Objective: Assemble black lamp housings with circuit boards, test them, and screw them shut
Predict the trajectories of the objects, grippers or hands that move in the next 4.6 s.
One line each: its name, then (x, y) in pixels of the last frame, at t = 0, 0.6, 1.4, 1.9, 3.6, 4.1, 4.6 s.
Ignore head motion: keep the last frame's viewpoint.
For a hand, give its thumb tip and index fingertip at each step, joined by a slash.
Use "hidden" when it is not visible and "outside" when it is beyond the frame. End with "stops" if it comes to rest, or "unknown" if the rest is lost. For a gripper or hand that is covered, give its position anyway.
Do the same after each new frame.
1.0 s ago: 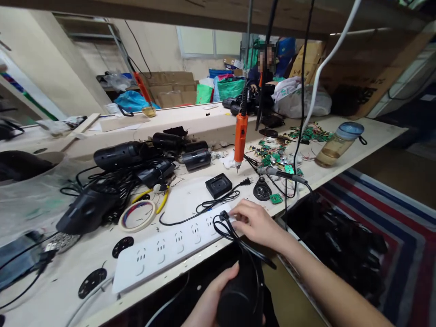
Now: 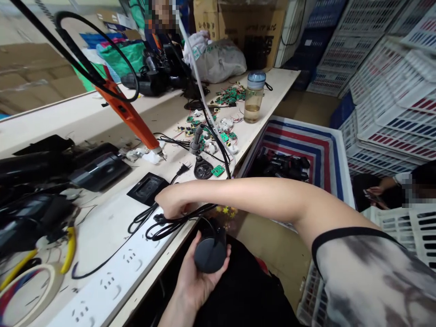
black lamp housing body: (211, 250) (212, 242) (210, 234) (209, 234) (199, 280) outside (71, 275)
black half-shell housing cover: (211, 240) (214, 232) (213, 225) (212, 225) (201, 269) outside (58, 276)
black lamp power cord: (178, 223) (168, 231) (158, 234) (159, 233) (177, 226) (165, 284) (176, 230)
left hand: (205, 233)/(220, 239) (207, 230)/(219, 234) (207, 227)/(217, 228) (205, 229)/(216, 229) (190, 260)/(214, 267) outside (36, 268)/(75, 255)

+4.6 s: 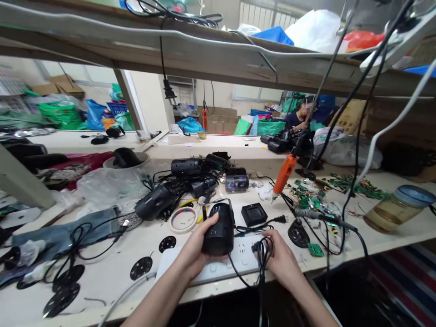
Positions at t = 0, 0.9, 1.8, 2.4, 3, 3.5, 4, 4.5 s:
black lamp housing body: (219, 231) (219, 217) (213, 215) (214, 215) (208, 215) (210, 215) (210, 219) (210, 221)
black half-shell housing cover: (219, 227) (220, 215) (216, 213) (217, 212) (245, 189) (240, 196) stops
black lamp power cord: (262, 263) (256, 258) (227, 259) (228, 258) (259, 253) (255, 257) (261, 260) (262, 259)
left hand: (218, 215)/(222, 221) (222, 213)/(223, 210) (201, 199)/(219, 203) (202, 200)/(220, 204) (201, 199)/(215, 204) (204, 202)/(214, 204) (202, 204)/(215, 210) (203, 204)/(215, 210)
right hand: (263, 252)/(262, 238) (239, 201)/(232, 190) (216, 237)/(213, 191) (215, 235)/(213, 193) (239, 195)/(249, 176) (233, 202)/(228, 206) (233, 204)/(226, 207) (221, 208)/(219, 211)

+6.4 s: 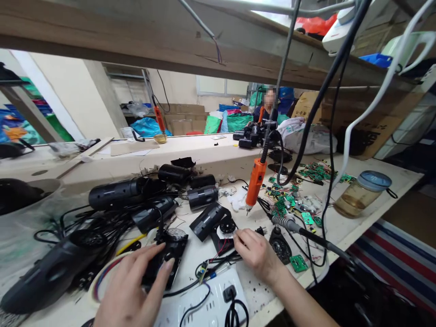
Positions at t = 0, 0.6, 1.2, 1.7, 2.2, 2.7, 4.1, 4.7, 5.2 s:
orange electric screwdriver: (255, 183) (255, 180) (251, 183) (248, 188) (242, 187) (239, 186) (233, 184) (264, 193) (261, 201)
black perforated pattern disc: (228, 224) (227, 228) (230, 234) (228, 233) (227, 233) (229, 231) (229, 231) (157, 230) (74, 299)
left hand: (174, 262)/(166, 245) (223, 244)/(223, 215) (228, 250)/(229, 221) (230, 249)/(230, 227) (229, 245)/(229, 230) (230, 244)/(229, 230) (233, 241)/(232, 228) (165, 237)/(162, 220) (90, 304)/(94, 277)
right hand: (239, 241)/(231, 241) (242, 181)/(253, 175) (274, 178)/(233, 174) (274, 185)/(233, 180) (266, 184)/(228, 182) (263, 182)/(225, 183) (259, 179)/(220, 184) (298, 194)/(254, 184) unknown

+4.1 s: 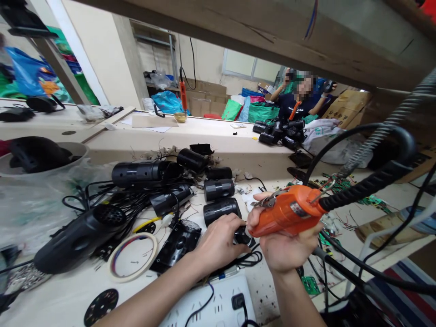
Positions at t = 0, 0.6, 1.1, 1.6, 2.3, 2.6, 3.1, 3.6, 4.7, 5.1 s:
orange electric screwdriver: (286, 212) (327, 234) (316, 238) (308, 241) (314, 212) (315, 210) (291, 213) (274, 218) (292, 216) (284, 219)
white LED and motor module: (240, 236) (241, 237) (241, 237) (241, 237) (241, 237) (241, 237) (237, 236) (228, 234) (232, 242) (232, 241)
black perforated pattern disc: (244, 236) (178, 226) (82, 287) outside hidden hidden hidden hidden hidden hidden
left hand: (247, 248)/(247, 233) (184, 235)/(181, 213) (109, 287)/(113, 257) outside/(122, 320) (261, 233)/(258, 230) (260, 224)/(258, 223) (236, 247)/(242, 235) (232, 243)/(224, 233) (227, 240)/(232, 241) (228, 248)/(241, 235)
right hand: (325, 216)/(259, 200) (385, 255)/(304, 211) unknown

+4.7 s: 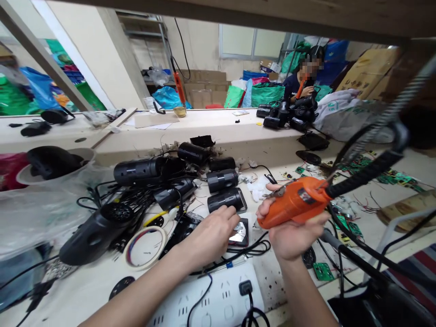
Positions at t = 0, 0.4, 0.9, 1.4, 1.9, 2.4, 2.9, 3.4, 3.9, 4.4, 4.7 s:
orange electric screwdriver: (294, 203) (283, 209) (266, 202) (261, 203) (263, 202) (261, 203) (245, 204) (243, 200) (229, 198) (228, 190) (224, 190)
left hand: (231, 229)/(237, 230) (233, 238)/(245, 225) (236, 234)/(241, 229) (233, 238)/(241, 227) (234, 234)/(241, 222) (240, 231)/(243, 226) (231, 232)/(233, 220) (231, 233)/(232, 223) (233, 233)/(232, 222) (234, 233)/(228, 219) (234, 232)/(229, 218)
right hand: (326, 207)/(270, 189) (317, 216)/(259, 195) (293, 204)/(244, 194) (291, 204)/(239, 200) (295, 205)/(241, 195) (294, 207)/(240, 195) (273, 207)/(222, 194) (268, 201)/(222, 194) (253, 198)/(212, 199) (254, 178)/(210, 191) (245, 175)/(205, 194)

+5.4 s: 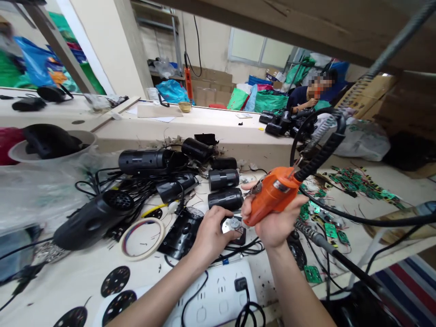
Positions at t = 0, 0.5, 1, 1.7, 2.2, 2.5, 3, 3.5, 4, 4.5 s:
orange electric screwdriver: (272, 195) (270, 196) (270, 196) (268, 196) (261, 195) (261, 191) (271, 192) (299, 202) (292, 214) (288, 212)
left hand: (236, 233)/(235, 218) (237, 233)/(235, 218) (237, 232)/(235, 218) (237, 233)/(235, 219) (238, 232)/(234, 219) (238, 233)/(234, 219) (239, 228)/(238, 220) (224, 227)/(226, 210) (223, 234)/(228, 214) (224, 233)/(229, 215)
right hand: (311, 196)/(246, 189) (303, 195)/(244, 190) (303, 194)/(244, 191) (302, 194)/(243, 191) (291, 188)/(240, 194) (288, 183)/(240, 192) (299, 191)/(248, 189) (337, 207)/(267, 192) (336, 223)/(262, 201) (319, 215)/(260, 201)

